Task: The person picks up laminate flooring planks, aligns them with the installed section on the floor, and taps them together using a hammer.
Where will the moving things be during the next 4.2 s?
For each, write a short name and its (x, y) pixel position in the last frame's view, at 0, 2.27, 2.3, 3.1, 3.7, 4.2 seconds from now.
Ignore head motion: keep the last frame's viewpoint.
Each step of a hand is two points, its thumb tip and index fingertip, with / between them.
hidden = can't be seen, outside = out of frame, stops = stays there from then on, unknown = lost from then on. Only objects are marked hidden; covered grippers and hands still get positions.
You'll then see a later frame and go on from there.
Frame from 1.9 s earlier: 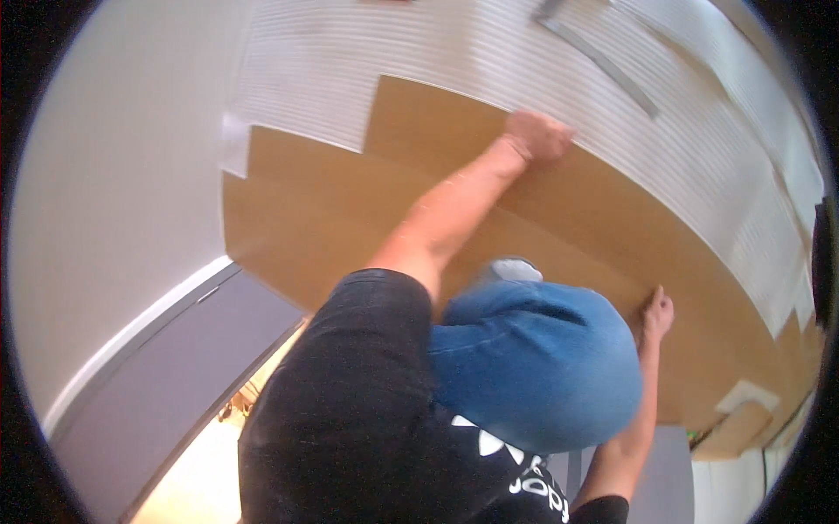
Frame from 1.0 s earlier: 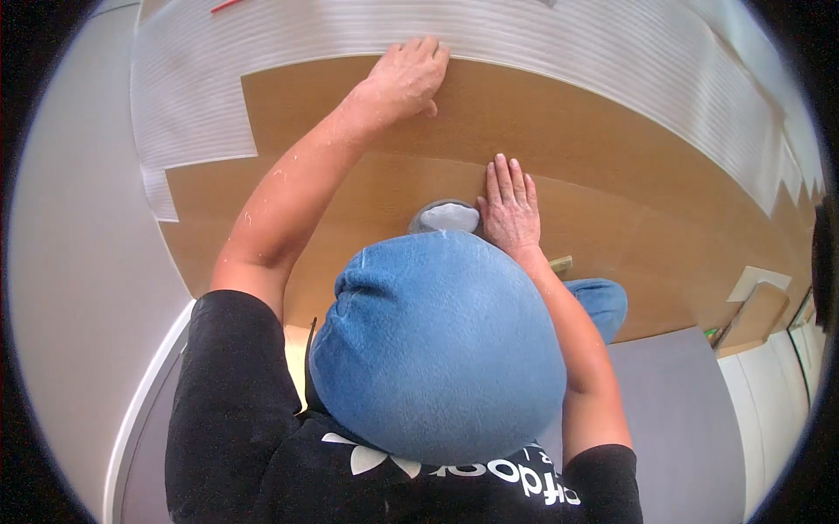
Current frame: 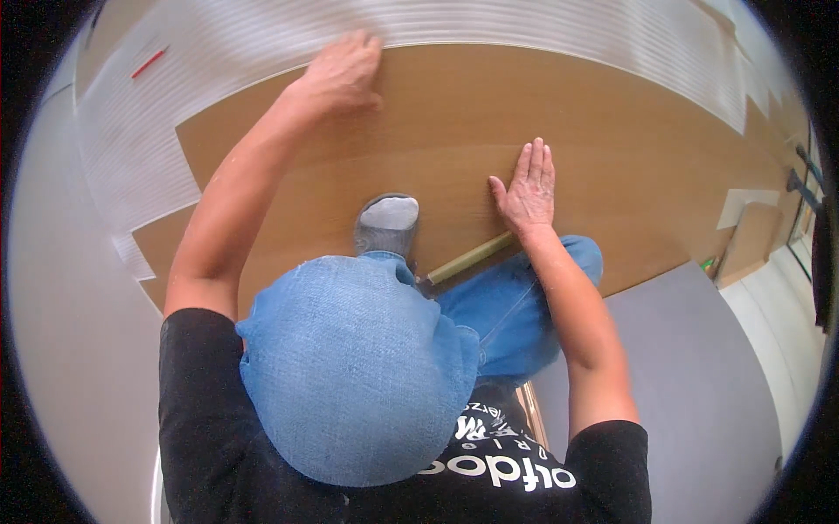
light brown laminate plank: (459, 96) (558, 99) (551, 95) (502, 79) (563, 72) (565, 66)
claw hammer with yellowish handle: (465, 259) (465, 259) (465, 259) (662, 82) (722, 49) (711, 53)
left hand: (370, 96)/(369, 46) (479, 82)/(496, 40) (481, 80)/(497, 42) (467, 61)/(476, 43) (437, 63)/(461, 8) (439, 66)/(461, 6)
right hand: (492, 178)/(529, 145) (616, 156)/(635, 148) (601, 159)/(615, 146) (684, 146)/(676, 126) (736, 73)/(730, 64) (729, 65)/(722, 53)

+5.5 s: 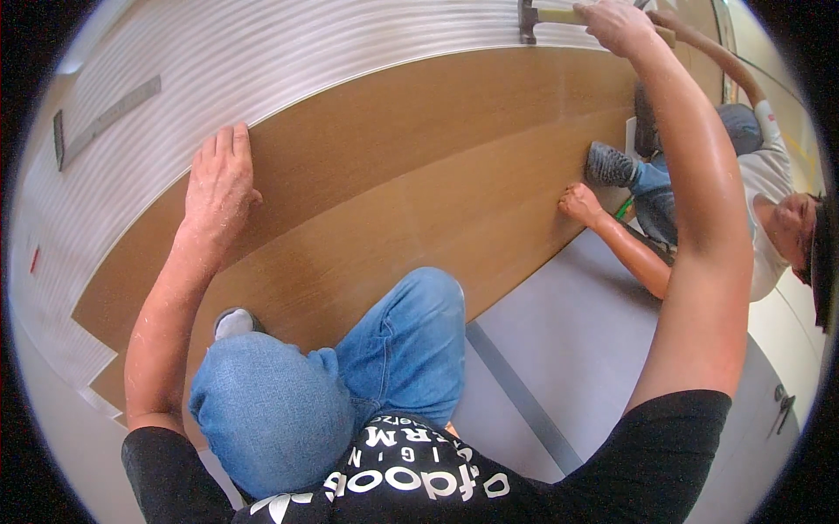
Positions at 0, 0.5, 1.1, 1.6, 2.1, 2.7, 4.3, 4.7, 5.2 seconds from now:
light brown laminate plank: (374, 124) (321, 150) (252, 169) (207, 190) (207, 199) (300, 157) (230, 156) stops
claw hammer with yellowish handle: (560, 17) (514, 89) (401, 212) (429, 186) (429, 186) (429, 186) (363, 170) (437, 223) (453, 350)
left hand: (245, 191)/(241, 127) (247, 170)/(254, 117) (102, 274)/(92, 266) (115, 271)/(105, 260) (116, 285)/(100, 272) (152, 281)/(120, 266) (292, 406)/(257, 395) (286, 404)/(253, 393) unknown
right hand: (597, 35)/(596, 29) (534, 129)/(535, 101) (391, 251)/(370, 237) (174, 189)/(171, 173) (163, 215)/(156, 195) (158, 252)/(152, 198) (361, 184)/(375, 163) (428, 209)/(428, 192) (400, 247)/(406, 220)

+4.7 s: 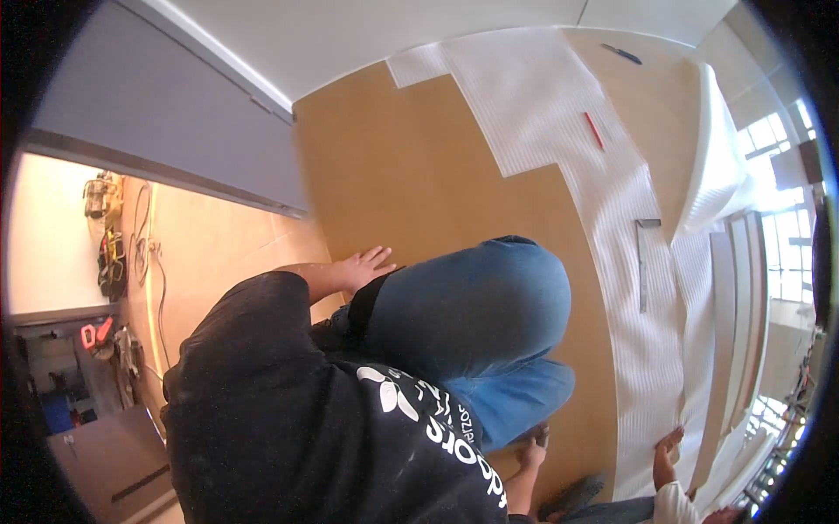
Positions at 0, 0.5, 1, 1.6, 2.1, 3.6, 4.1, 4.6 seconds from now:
claw hammer with yellowish handle: (540, 439) (538, 468) stops
left hand: (368, 293)/(393, 262) (640, 235)/(682, 95) unknown
right hand: (533, 431)/(538, 428) (534, 421)/(543, 421) (510, 410)/(529, 408) (544, 396)/(558, 393) (702, 478)/(729, 463) outside/(702, 509) (522, 501)/(524, 494) (378, 483)/(378, 482)

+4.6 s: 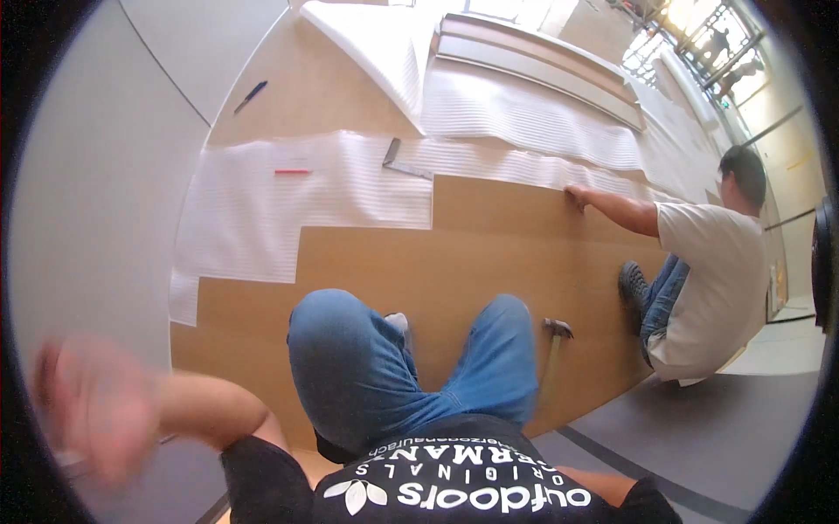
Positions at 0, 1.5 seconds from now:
metal L-shaped try square: (404, 168) (356, 146)
right hand: (531, 489)/(534, 487) (458, 282)/(470, 277)

